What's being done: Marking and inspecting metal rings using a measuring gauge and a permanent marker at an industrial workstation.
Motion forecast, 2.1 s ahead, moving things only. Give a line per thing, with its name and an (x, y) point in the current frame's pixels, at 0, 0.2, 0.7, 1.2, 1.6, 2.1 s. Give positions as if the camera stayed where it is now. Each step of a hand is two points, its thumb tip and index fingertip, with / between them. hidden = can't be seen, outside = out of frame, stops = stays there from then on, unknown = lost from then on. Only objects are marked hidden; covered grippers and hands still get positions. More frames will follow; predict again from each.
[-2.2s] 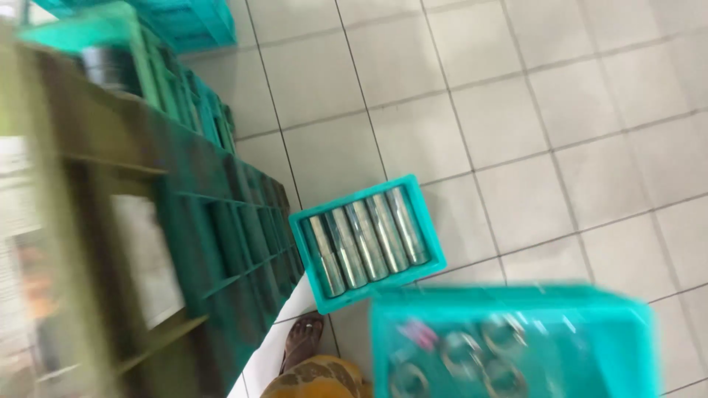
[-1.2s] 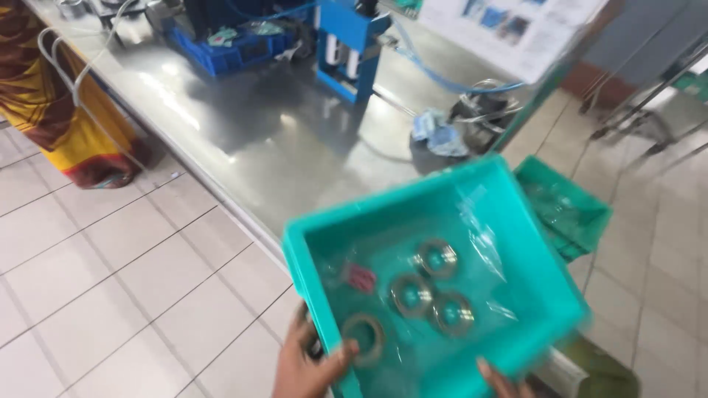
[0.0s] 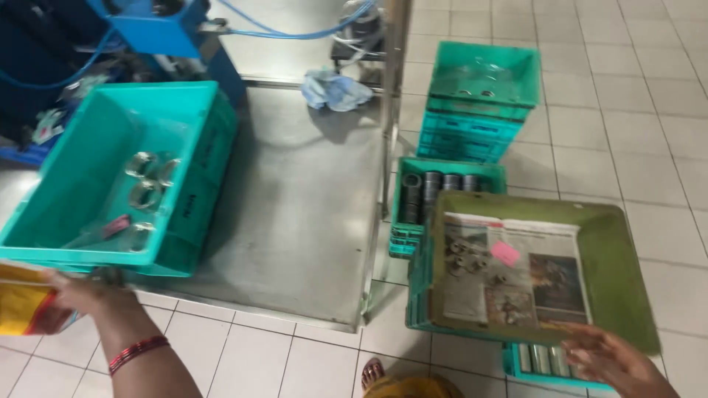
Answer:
teal crate with loose rings and plastic bag: (124, 177) (152, 166) stops
teal crate with rows of stacked rings: (559, 363) (559, 363) (559, 363) (559, 363) (554, 325) (575, 355)
left hand: (42, 269)/(51, 278) (132, 282)/(114, 293) outside/(507, 397) (511, 368)/(507, 362) (518, 353)/(496, 339) (527, 345)/(512, 335)
right hand: (574, 345)/(570, 328) outside outside (560, 375)/(568, 391) (562, 363)/(562, 365) outside

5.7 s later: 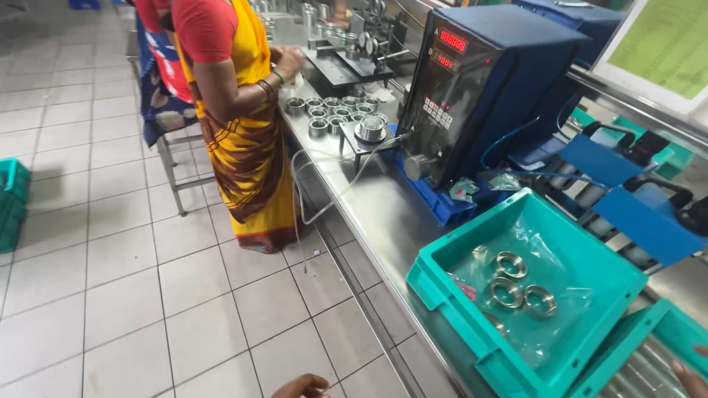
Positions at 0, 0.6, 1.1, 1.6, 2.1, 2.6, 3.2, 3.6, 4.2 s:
teal crate with loose rings and plastic bag: (525, 293) (511, 283) (532, 318) stops
teal crate with rows of stacked rings: (653, 365) hidden hidden hidden hidden (513, 183) (513, 183) hidden hidden
black permanent marker: hidden hidden hidden hidden (421, 116) (421, 116) hidden hidden (425, 223)
green marker cap: hidden hidden hidden (402, 119) (402, 119) (402, 119) (411, 125) (353, 109) (372, 173)
left hand: (322, 391)/(326, 384) (269, 315)/(268, 305) (267, 250)/(266, 245) (294, 158)/(297, 163) (305, 129)/(309, 137) (381, 106)/(387, 105) (408, 122)/(408, 123) (352, 106)/(361, 105) (370, 165)/(364, 177)
right hand: (644, 338)/(671, 321) (511, 208)/(514, 195) (493, 224)/(498, 217) (483, 279)/(505, 274) (441, 264)/(464, 266) (384, 216)/(402, 218) (419, 275)/(436, 267) (400, 207)/(415, 199) (410, 180)/(404, 185)

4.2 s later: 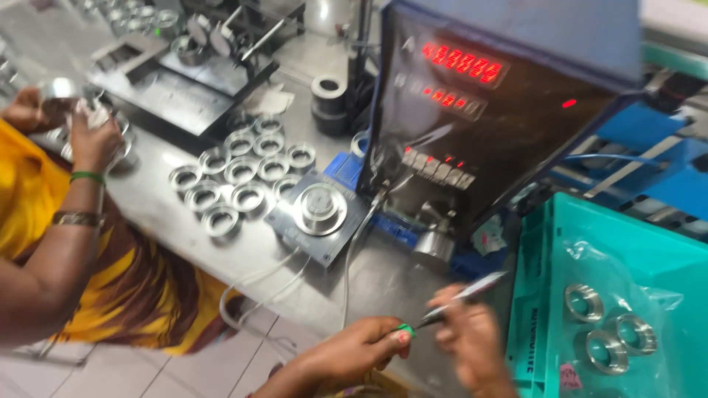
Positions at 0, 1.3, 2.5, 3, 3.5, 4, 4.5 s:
black permanent marker: (462, 296) (435, 331) (369, 128) (302, 207) (371, 59) (348, 265) (366, 327)
green marker cap: (405, 332) (380, 287) stops
shiny metal ring: (320, 206) (299, 165) (242, 200) (229, 204) (210, 210) (199, 218) (217, 244)
black cloth: (360, 97) (360, 97) (269, 126) (239, 234) (313, 84) (339, 112) (339, 112)
left hand: (404, 334)/(400, 350) (284, 181)/(286, 147) (218, 199)/(233, 188) (206, 215)/(234, 194) (132, 208)/(211, 189) (121, 215)/(196, 196) (134, 248)/(214, 224)
right hand: (457, 300)/(445, 304) (380, 293)/(384, 279) (237, 97)/(227, 68) (200, 173)/(198, 149) (264, 19)/(258, 1) (178, 215)/(203, 201) (186, 267)/(197, 241)

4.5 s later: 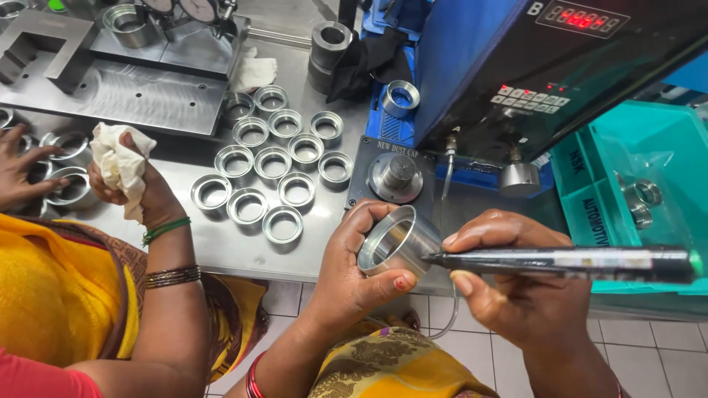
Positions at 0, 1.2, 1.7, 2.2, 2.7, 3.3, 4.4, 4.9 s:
black permanent marker: (562, 262) (581, 239) (573, 220) (587, 223) (582, 231) (612, 221) (706, 290) outside
shiny metal ring: (399, 243) (419, 238) (422, 242) (429, 247) (428, 253) (429, 256) (606, 99) outside
left hand: (412, 279)/(403, 223) (429, 272)/(423, 219) (429, 273)/(423, 221) (435, 281)/(429, 226) (437, 286)/(430, 232) (431, 291)/(430, 232) (638, 126)/(585, 67) outside
right hand: (460, 275)/(464, 244) (481, 252)/(486, 221) (484, 240)/(491, 208) (494, 246)/(495, 218) (491, 258)/(490, 229) (524, 257)/(518, 234) (657, 281)/(643, 262) (674, 283)/(666, 263)

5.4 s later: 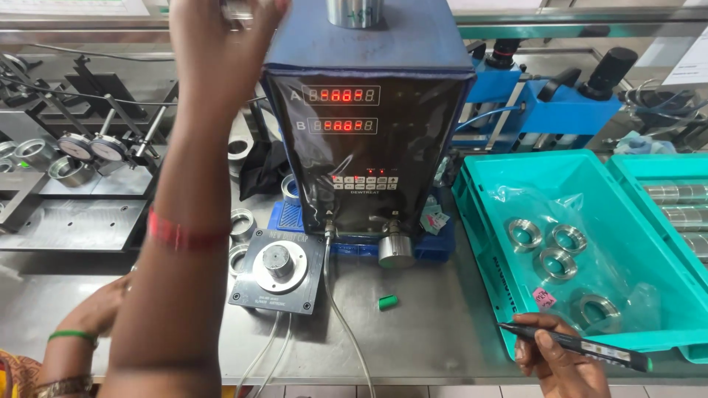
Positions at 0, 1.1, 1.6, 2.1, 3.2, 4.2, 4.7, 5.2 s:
black permanent marker: (577, 346) (430, 304) (378, 302) (369, 307) (461, 288) hidden hidden (700, 322)
green marker cap: (388, 302) (373, 310) (328, 317) (324, 329) (417, 306) (347, 340) (181, 245) (301, 2)
right hand: (538, 337)/(522, 322) (415, 307)/(414, 303) (364, 308)/(364, 300) (349, 318)/(354, 305) (449, 287)/(441, 290) (582, 248)/(589, 252) unknown

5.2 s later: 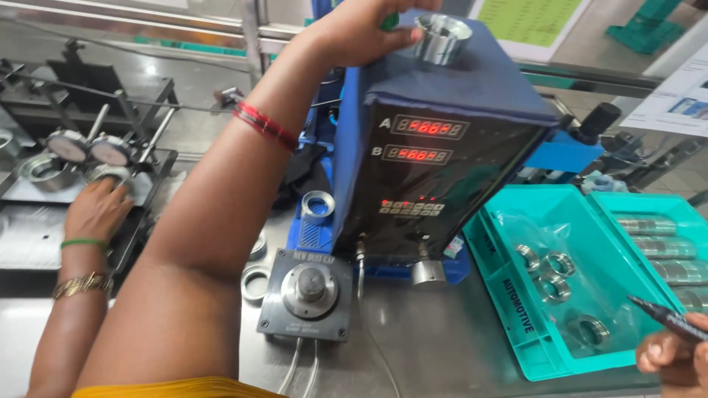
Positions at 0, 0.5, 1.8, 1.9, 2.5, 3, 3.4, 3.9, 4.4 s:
black permanent marker: (675, 321) (657, 318) (446, 336) outside outside outside outside (559, 391) (626, 356)
green marker cap: (389, 20) (364, 26) (290, 384) (286, 382) outside outside outside hidden hidden
shiny metal ring: (441, 40) (412, 27) (342, 345) (338, 341) (355, 362) (362, 367) (365, 369) (363, 356) (422, 42)
left hand: (422, 38)/(430, 8) (404, 26)/(391, 16) (333, 396)/(330, 371) (327, 387)/(324, 364) outside/(342, 383) outside/(347, 392) outside/(350, 390) outside/(343, 375) (381, 90)/(386, 61)
right hand: (699, 340)/(679, 354) (693, 347)/(663, 326) (431, 345)/(435, 316) outside/(429, 378) outside/(404, 385) outside/(431, 375) (453, 393)/(446, 376) (541, 390)/(519, 383) (590, 343)/(569, 332)

